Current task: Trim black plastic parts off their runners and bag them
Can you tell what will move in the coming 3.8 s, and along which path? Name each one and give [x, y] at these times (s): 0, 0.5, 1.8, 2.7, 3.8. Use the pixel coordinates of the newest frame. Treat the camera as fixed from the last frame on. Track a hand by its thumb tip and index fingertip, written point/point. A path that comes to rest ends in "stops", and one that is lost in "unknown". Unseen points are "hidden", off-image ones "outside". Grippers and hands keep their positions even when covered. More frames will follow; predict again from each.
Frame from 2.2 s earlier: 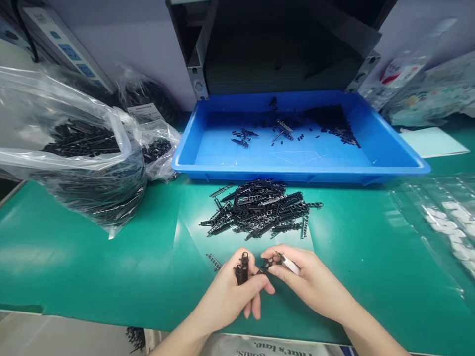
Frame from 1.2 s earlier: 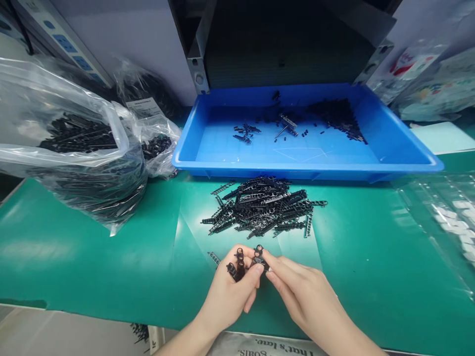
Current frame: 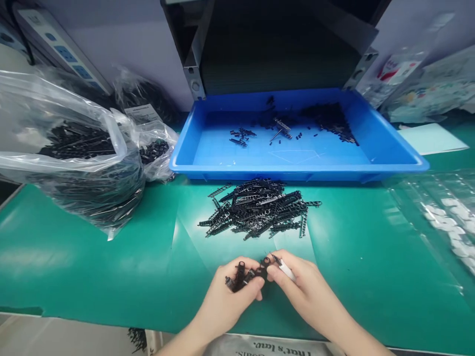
white and black trimming knife: [286, 269] [271, 271] [320, 232] [291, 272] [282, 277]
bunch of black plastic strips: [237, 278] [239, 269] [245, 266] [250, 270] [250, 272]
black plastic strip: [258, 270] [259, 260] hidden hidden hidden
left hand: [261, 276]/[261, 275] [261, 263]/[259, 263] [263, 261]/[261, 269] [268, 265]/[269, 266] [272, 269]/[272, 268]
right hand: [271, 265]/[268, 273] [273, 271]/[257, 253] [317, 234]/[321, 240] [289, 277]/[275, 264] [287, 280]/[268, 261]

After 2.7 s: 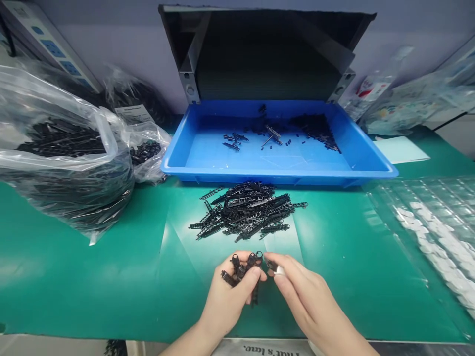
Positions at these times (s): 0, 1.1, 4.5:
white and black trimming knife: [279, 271] [271, 276] outside
bunch of black plastic strips: [240, 271] [240, 273] outside
left hand: [258, 265]/[259, 266] [261, 269]/[261, 268] outside
right hand: [277, 275]/[264, 264] [275, 278]/[258, 261] outside

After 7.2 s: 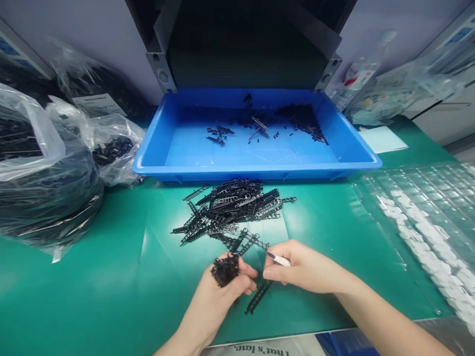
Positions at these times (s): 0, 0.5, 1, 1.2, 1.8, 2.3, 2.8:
white and black trimming knife: [281, 260] [265, 274] [261, 276] [259, 276] [276, 247] [292, 268] [287, 267]
bunch of black plastic strips: [226, 270] [227, 266] [229, 270] [227, 270] [218, 263] [219, 264] [206, 262]
black plastic strip: [254, 240] [255, 240] [255, 240] [255, 240] [256, 239] [260, 247] [245, 264]
left hand: [251, 271]/[247, 274] [250, 265]/[248, 280] [250, 271]/[246, 282] [249, 270]/[244, 281] [237, 260]/[236, 257] [242, 260]/[239, 256] [217, 247]/[222, 248]
right hand: [260, 269]/[274, 278] [268, 275]/[249, 261] [264, 276]/[247, 257] [263, 275]/[246, 259] [271, 243]/[271, 244] [272, 261]/[274, 265] [262, 266]/[259, 269]

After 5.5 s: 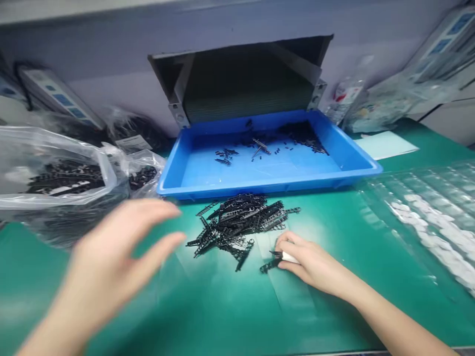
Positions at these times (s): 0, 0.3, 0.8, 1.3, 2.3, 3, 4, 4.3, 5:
white and black trimming knife: [289, 257] [291, 274] [277, 267] [262, 277] [266, 239] [254, 272] [255, 260] [252, 258] [248, 273]
bunch of black plastic strips: [272, 263] [265, 281] [242, 267] [249, 268] [214, 278] [223, 277] [198, 272] [198, 277] [217, 275]
right hand: [283, 260]/[280, 262] [274, 276]/[275, 280] [267, 273]/[260, 269] [264, 276]/[247, 262] [251, 243]/[258, 256] [255, 274]/[242, 261] [240, 263]/[244, 254] [246, 259]/[242, 255] [249, 274]/[236, 262]

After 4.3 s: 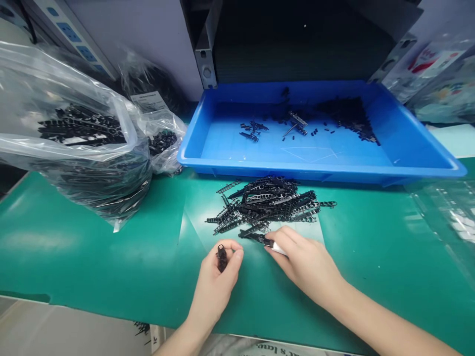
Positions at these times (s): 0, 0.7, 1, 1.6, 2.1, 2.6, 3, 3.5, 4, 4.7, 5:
white and black trimming knife: [278, 247] [278, 265] [275, 266] [270, 265] [275, 236] [287, 255] [275, 265] [284, 244] [291, 268] [272, 266] [270, 264]
bunch of black plastic strips: [222, 258] [241, 260] [242, 261] [240, 262] [222, 249] [240, 257] [241, 259] [231, 251] [247, 261] [241, 260] [239, 258]
left hand: [240, 245]/[239, 253] [264, 262]/[263, 255] [265, 261]/[265, 256] [258, 255]/[256, 258] [240, 243]/[239, 253] [262, 260]/[261, 258] [263, 261]/[263, 259] [248, 247]/[246, 248] [269, 267]/[256, 264] [265, 259]/[257, 256] [262, 257]/[255, 258]
right hand: [272, 247]/[267, 242] [280, 267]/[263, 250] [278, 268]/[261, 250] [274, 264]/[259, 246] [278, 234]/[262, 229] [282, 258]/[267, 240] [276, 267]/[258, 251] [270, 249]/[270, 237] [287, 256]/[275, 260] [274, 266]/[257, 251] [272, 265]/[258, 250]

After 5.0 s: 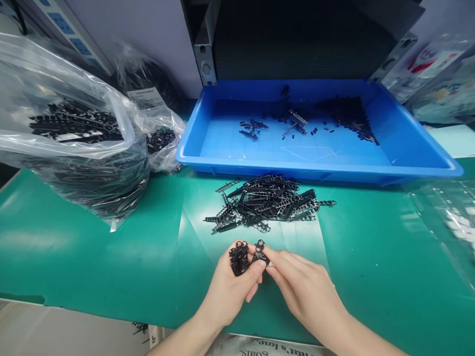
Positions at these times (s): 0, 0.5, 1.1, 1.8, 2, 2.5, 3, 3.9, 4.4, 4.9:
white and black trimming knife: [270, 264] [274, 232] [316, 264] [282, 267] [281, 267] [278, 266] [273, 261] [281, 250] [307, 272] [299, 260]
bunch of black plastic strips: [239, 258] [228, 252] [239, 261] [246, 262] [246, 262] [246, 261] [241, 259] [235, 256] [252, 263] [246, 259]
left hand: [262, 256]/[256, 258] [248, 244]/[247, 252] [262, 261]/[258, 261] [271, 262]/[267, 259] [270, 261]/[266, 259] [269, 259]/[262, 261] [261, 253]/[256, 262] [255, 251]/[250, 263] [280, 268]/[272, 269] [273, 262]/[266, 256]
right hand: [272, 265]/[258, 250] [267, 233]/[267, 226] [292, 260]/[284, 263] [284, 270]/[267, 249] [282, 269]/[267, 248] [283, 267]/[266, 248] [276, 262]/[262, 242] [270, 259]/[276, 250] [281, 252]/[276, 250] [285, 261]/[273, 247]

